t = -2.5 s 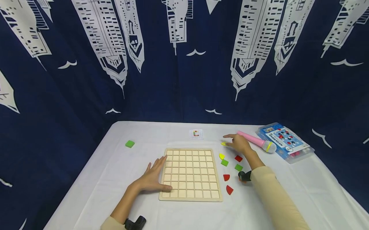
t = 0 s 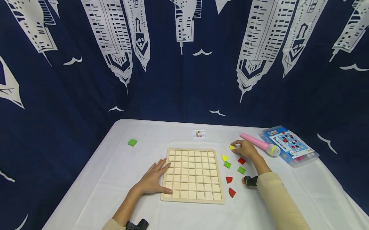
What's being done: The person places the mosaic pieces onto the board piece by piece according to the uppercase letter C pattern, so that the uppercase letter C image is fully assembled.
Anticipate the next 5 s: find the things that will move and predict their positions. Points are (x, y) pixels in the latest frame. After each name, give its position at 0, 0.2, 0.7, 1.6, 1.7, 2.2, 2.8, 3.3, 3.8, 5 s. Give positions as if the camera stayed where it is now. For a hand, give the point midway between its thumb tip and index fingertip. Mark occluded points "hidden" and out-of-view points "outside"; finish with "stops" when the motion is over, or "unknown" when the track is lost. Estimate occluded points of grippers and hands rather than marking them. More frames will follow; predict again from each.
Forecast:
yellow quarter-circle tile: (232, 148) (232, 148) (214, 143) (198, 158) stops
red square tile: (242, 161) (242, 161) (242, 161) (242, 161) (242, 161) (242, 160) (242, 159) (225, 153) (194, 155) (192, 158)
right hand: (236, 148) (236, 148) (217, 144) (201, 159) (201, 158) (232, 153) (248, 161) (231, 155) (200, 155) (229, 154)

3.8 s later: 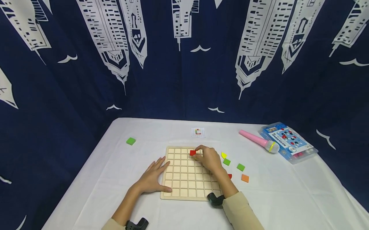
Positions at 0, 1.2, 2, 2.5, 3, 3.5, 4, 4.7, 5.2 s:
yellow quarter-circle tile: (224, 155) (224, 155) (222, 152) (224, 154) (220, 151) (188, 150) (184, 156) stops
right hand: (199, 153) (228, 152) (224, 152) (229, 153) (224, 151) (193, 150) (188, 156) (195, 152) (227, 153)

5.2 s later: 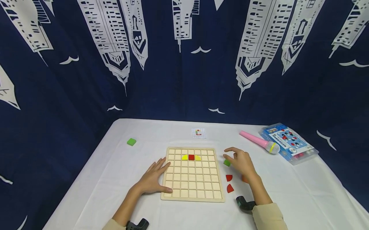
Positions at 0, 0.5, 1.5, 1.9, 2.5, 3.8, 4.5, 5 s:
green square tile: (227, 163) (227, 162) (188, 162) (185, 162) stops
green square tile: (241, 168) (241, 168) (241, 168) (241, 168) (241, 168) (227, 163) (186, 169) (185, 169)
right hand: (227, 154) (232, 163) (193, 162) (190, 162) (206, 159) (231, 165) (190, 170) (189, 170)

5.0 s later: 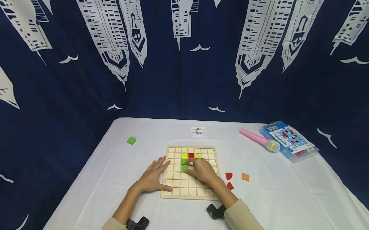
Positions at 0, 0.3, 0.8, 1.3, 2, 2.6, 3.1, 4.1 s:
red quarter-circle tile: (229, 176) (229, 176) (229, 175) (229, 175) (227, 174) (227, 173) (200, 170) (185, 173)
right hand: (189, 168) (193, 168) (222, 171) (231, 175) (229, 174) (231, 174) (204, 172) (189, 175)

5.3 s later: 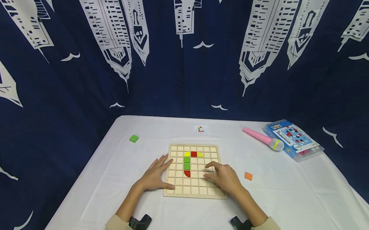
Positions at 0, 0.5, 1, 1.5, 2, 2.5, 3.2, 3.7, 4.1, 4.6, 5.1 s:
orange square tile: (248, 176) (248, 176) (247, 174) (206, 168) (195, 173) stops
red quarter-circle tile: (233, 185) (233, 185) (233, 185) (233, 185) (233, 185) (233, 185) (233, 185) (232, 180) (234, 171) stops
right hand: (209, 172) (252, 176) (251, 174) (211, 169) (199, 174) (200, 174) (237, 182) (235, 180) (238, 172) (236, 169) (235, 169)

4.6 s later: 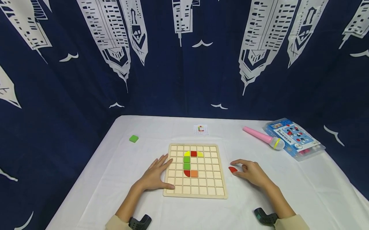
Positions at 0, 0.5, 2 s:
red quarter-circle tile: (233, 169) (233, 168) (205, 171)
right hand: (236, 169) (235, 169) (209, 172)

